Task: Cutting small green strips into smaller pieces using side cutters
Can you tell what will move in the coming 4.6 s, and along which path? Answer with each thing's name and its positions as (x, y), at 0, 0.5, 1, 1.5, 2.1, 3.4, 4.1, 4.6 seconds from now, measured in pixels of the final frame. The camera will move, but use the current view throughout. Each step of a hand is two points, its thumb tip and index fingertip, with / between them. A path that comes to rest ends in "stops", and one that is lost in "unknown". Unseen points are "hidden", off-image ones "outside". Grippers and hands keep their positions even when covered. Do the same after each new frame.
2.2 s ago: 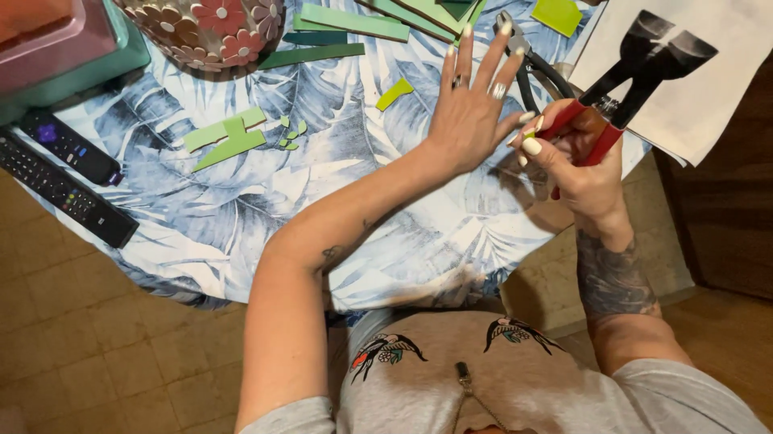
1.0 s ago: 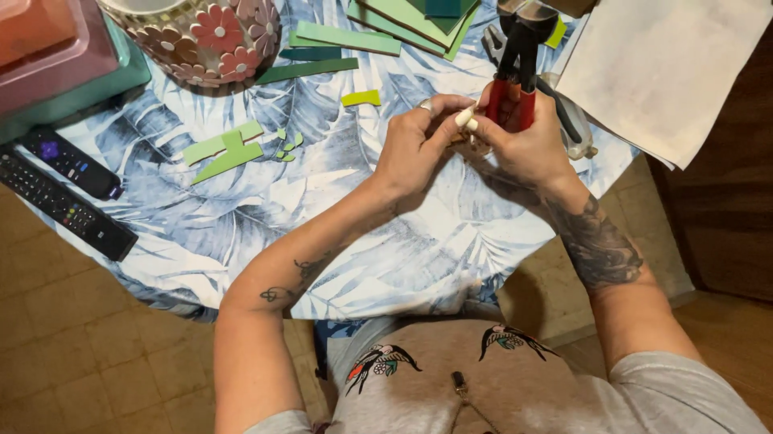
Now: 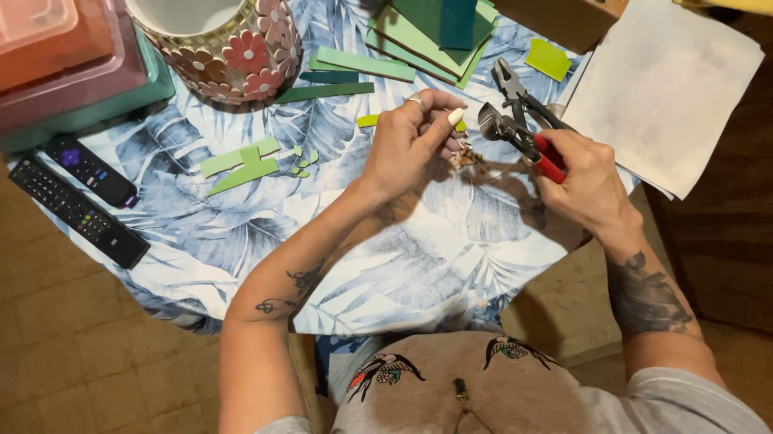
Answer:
red-handled tile nippers: (523, 142) (522, 151) (507, 146) (501, 146) (506, 151) (510, 161) stops
small lime green tile piece: (460, 124) (467, 123) (457, 117) (456, 125) (462, 132) (464, 144) stops
left hand: (454, 115)/(461, 108) (454, 123)/(456, 114) (446, 110)/(459, 107) (454, 111)/(458, 109) (455, 119)/(464, 119) (457, 140)/(454, 147) (457, 137)/(452, 151) (452, 130)/(455, 154)
right hand: (542, 170)/(533, 140) (540, 180)/(534, 150) (530, 174)/(522, 148) (522, 172)/(515, 139) (529, 176)/(518, 150) (533, 184)/(526, 166) (533, 191)/(522, 163) (535, 191)/(525, 159)

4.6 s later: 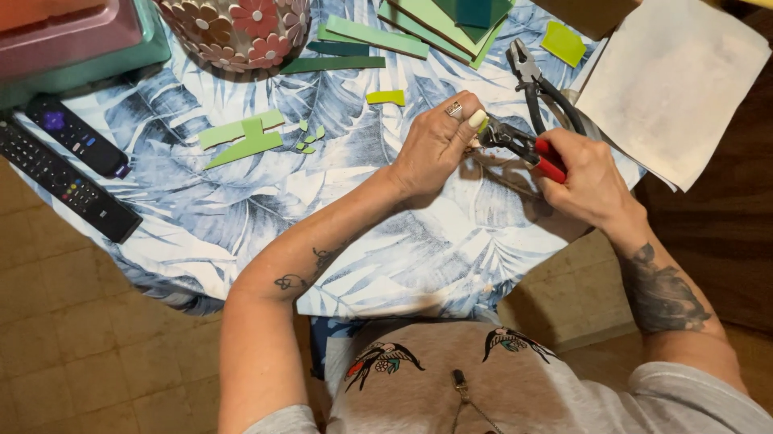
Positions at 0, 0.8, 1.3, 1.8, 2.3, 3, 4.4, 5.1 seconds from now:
small lime green tile piece: (483, 124) (483, 126) (484, 127) (487, 135) (488, 134) (494, 128) (490, 142) (489, 137)
left hand: (475, 107)/(475, 133) (479, 119)/(474, 134) (480, 115)/(474, 135) (485, 127)/(475, 137) (484, 126)/(475, 138) (483, 131)/(478, 139) (483, 143)/(474, 147) (483, 132)/(479, 136)
right hand: (544, 178)/(536, 145) (537, 177)/(532, 144) (540, 177)/(531, 142) (546, 177)/(540, 144) (545, 177)/(544, 160) (548, 177)/(546, 158) (548, 181)/(545, 160) (543, 179)/(541, 143)

